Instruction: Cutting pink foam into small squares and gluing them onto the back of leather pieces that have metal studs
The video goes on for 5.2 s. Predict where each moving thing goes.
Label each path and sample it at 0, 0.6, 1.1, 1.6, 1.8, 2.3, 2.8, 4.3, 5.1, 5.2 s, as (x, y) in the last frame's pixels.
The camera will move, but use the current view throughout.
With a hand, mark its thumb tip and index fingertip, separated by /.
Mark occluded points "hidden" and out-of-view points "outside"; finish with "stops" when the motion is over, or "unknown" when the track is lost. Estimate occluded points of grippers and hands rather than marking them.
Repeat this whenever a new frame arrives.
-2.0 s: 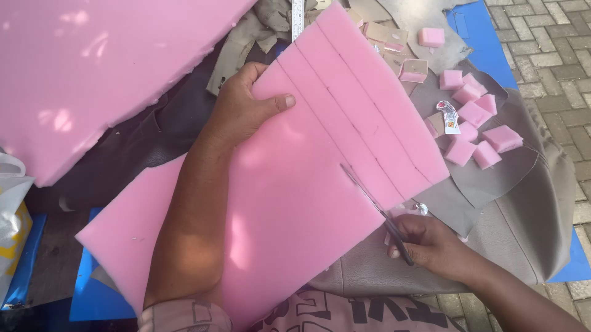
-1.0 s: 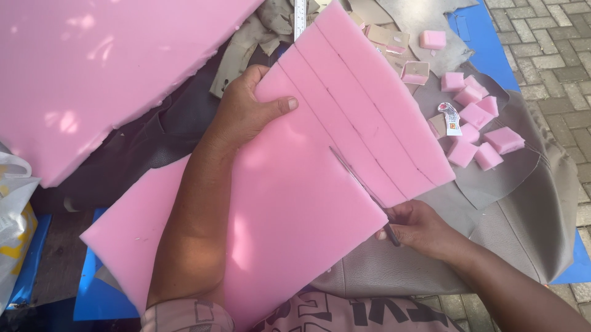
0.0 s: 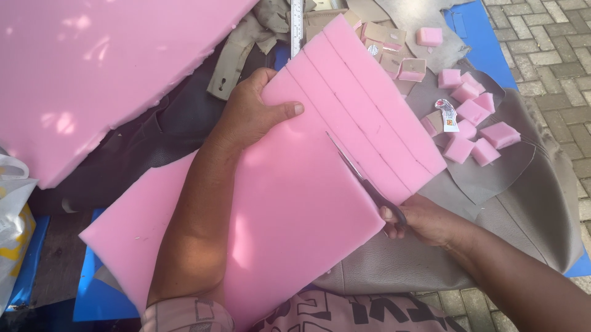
black-handled scissors: (366, 183) (361, 180) (363, 181) (420, 229) (393, 211) (401, 214) (350, 171) (342, 155) (337, 150) (335, 146)
pink foam strip with marked lines: (366, 113) (369, 109) (371, 106) (357, 109) (352, 105) (358, 107) (355, 102) (353, 94) stops
left hand: (304, 110)/(287, 87) (300, 105)/(288, 83) (295, 109)/(288, 88) (295, 112)/(288, 90) (295, 109)/(286, 87) (295, 109)/(287, 87) (298, 115)/(289, 87) (279, 93)/(285, 84) (290, 101)/(289, 107) (290, 99)/(290, 108)
right hand: (381, 214)/(382, 219) (370, 215)/(380, 215) (377, 215)/(383, 216) (439, 270)/(450, 270) (407, 247)/(426, 249) (430, 251)/(433, 256) (352, 204)/(366, 206) (350, 190)/(363, 198) (343, 181)/(355, 191) (340, 180)/(353, 191)

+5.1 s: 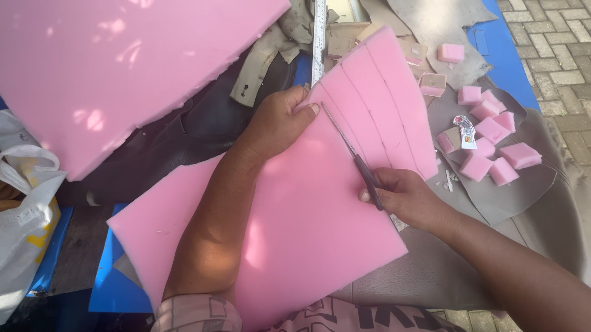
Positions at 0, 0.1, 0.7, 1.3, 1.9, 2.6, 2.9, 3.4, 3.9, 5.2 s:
black-handled scissors: (356, 158) (354, 154) (349, 146) (348, 141) (347, 138) (355, 157) (437, 108) (461, 105) (466, 105) (432, 122)
pink foam sheet: (279, 219) (276, 217) (277, 218) (279, 220) (278, 220) (278, 218) (291, 149) (301, 72) (131, 9) (175, 36)
pink foam strip with marked lines: (382, 109) (381, 107) (373, 105) (374, 113) (381, 125) (381, 125) (381, 125) (381, 125) (381, 125) (220, 190)
left hand: (314, 107)/(312, 113) (314, 106)/(313, 114) (316, 102)/(315, 116) (324, 119)/(317, 133) (326, 128)/(315, 137) (295, 120)/(307, 106) (405, 201)/(399, 172) (332, 141)/(324, 120) (233, 42)/(247, 49) (236, 155)/(227, 155)
right hand: (361, 190)/(372, 199) (359, 188)/(370, 200) (352, 183)/(365, 191) (355, 179)/(368, 191) (357, 168)/(368, 180) (357, 195)/(363, 176) (402, 150)/(418, 138) (411, 135)/(428, 131) (435, 130)/(407, 128) (422, 168)/(407, 169)

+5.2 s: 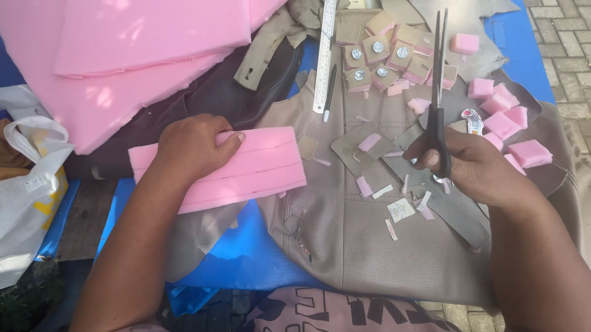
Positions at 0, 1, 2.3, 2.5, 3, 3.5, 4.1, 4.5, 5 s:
black-handled scissors: (436, 109) (543, 95) (475, 118) (468, 115) (468, 120) (468, 120) (468, 120) (469, 120) (467, 128)
small glue tube: (473, 122) (478, 129) (453, 119) (445, 110) stops
pink foam cube: (501, 125) (501, 125) (501, 125) (501, 125) (501, 125) (508, 119) (387, 162) (374, 145) (355, 127)
left hand: (237, 136)/(229, 136) (462, 149)/(476, 125) (377, 185)/(394, 151) (385, 182)/(390, 152) (381, 181)/(388, 153) (375, 167)/(386, 137) (388, 173)/(392, 158) (377, 157)/(380, 133) (360, 141)/(366, 118)
right hand: (422, 155)/(409, 158) (504, 110)/(498, 126) (487, 153)/(494, 152) (479, 149)/(473, 146) (500, 155)/(502, 155) (495, 116)/(529, 109) (482, 139)/(492, 136) (480, 148)/(483, 159) (483, 164)/(467, 159)

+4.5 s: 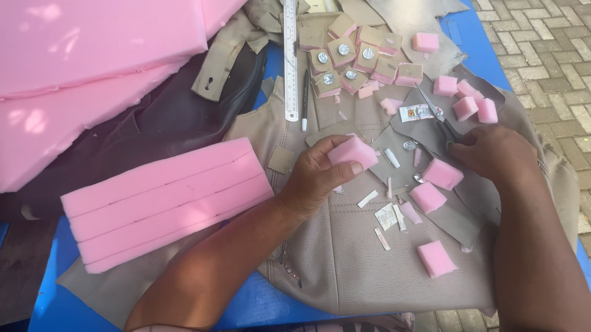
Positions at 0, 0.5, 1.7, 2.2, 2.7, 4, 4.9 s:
black-handled scissors: (440, 120) (444, 128) (380, 166) (376, 172) (379, 169) (382, 156) (370, 163)
pink foam cube: (353, 154) (331, 137) (344, 149) (346, 159) (340, 149) (336, 139) (331, 134)
left hand: (357, 166)/(356, 141) (337, 151)/(341, 126) (347, 156)/(351, 137) (352, 166)/(359, 148) (341, 156)/(345, 138) (336, 140)/(328, 115) (335, 145)/(330, 118)
right hand: (455, 147)/(458, 157) (464, 165)/(447, 160) (383, 207)/(404, 203) (382, 219)/(395, 193) (383, 216)/(394, 193) (381, 198)/(400, 185) (375, 208)/(392, 184)

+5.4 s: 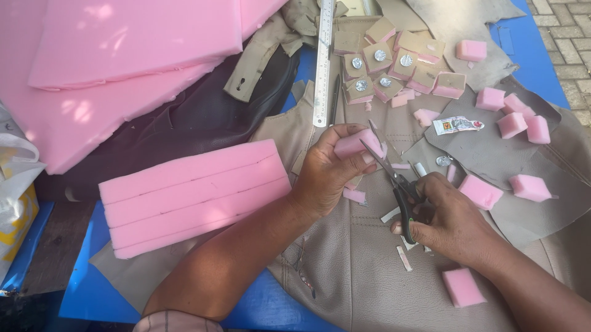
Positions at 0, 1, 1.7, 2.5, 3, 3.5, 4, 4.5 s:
black-handled scissors: (394, 178) (398, 179) (398, 179) (397, 177) (407, 177) (397, 180) (409, 171) (461, 143)
pink foam cube: (358, 146) (362, 151) (363, 151) (367, 161) (355, 150) (351, 146) (353, 151) (371, 211)
left hand: (371, 156)/(361, 131) (376, 164)/(373, 137) (376, 163)/(372, 137) (378, 170)/(377, 146) (357, 157)/(358, 129) (366, 160)/(353, 129) (363, 159)/(358, 134) (386, 188)/(387, 174)
right hand: (396, 229)/(420, 205) (397, 227)/(420, 208) (400, 229)/(423, 207) (398, 222)/(427, 212) (406, 221)/(425, 209) (402, 228)/(423, 208) (411, 213)/(437, 212) (444, 186)/(457, 184)

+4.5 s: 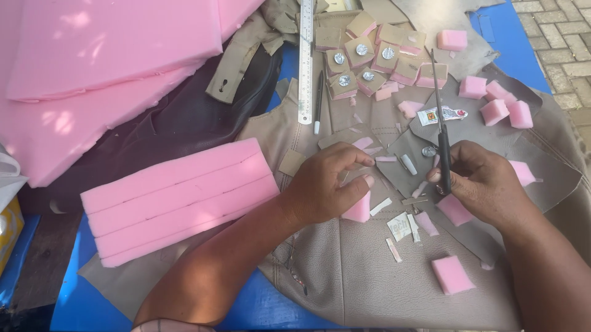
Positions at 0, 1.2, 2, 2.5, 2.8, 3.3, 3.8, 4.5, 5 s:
black-handled scissors: (442, 132) (394, 162) (383, 168) (382, 167) (381, 167) (394, 161) (379, 168) (392, 162) (376, 167)
pink foam cube: (356, 205) hidden (378, 192) stops
pink foam cube: hidden (393, 198) (350, 149) (344, 139) (350, 149) (348, 145) (343, 139) (345, 141) (339, 138)
left hand: (368, 181)/(369, 166) (406, 220)/(409, 184) (347, 154)/(348, 126) (350, 151)/(340, 121) (356, 159)/(353, 125) (354, 157)/(351, 126) (355, 155)/(348, 123) (345, 146)/(335, 120) (348, 146)/(339, 126)
right hand: (428, 176)/(441, 173) (410, 202)/(429, 174) (389, 213)/(408, 196) (387, 213)/(409, 193) (386, 212)/(409, 194) (389, 204)/(414, 200) (384, 216)/(409, 194) (391, 207)/(409, 195) (381, 215)/(403, 195)

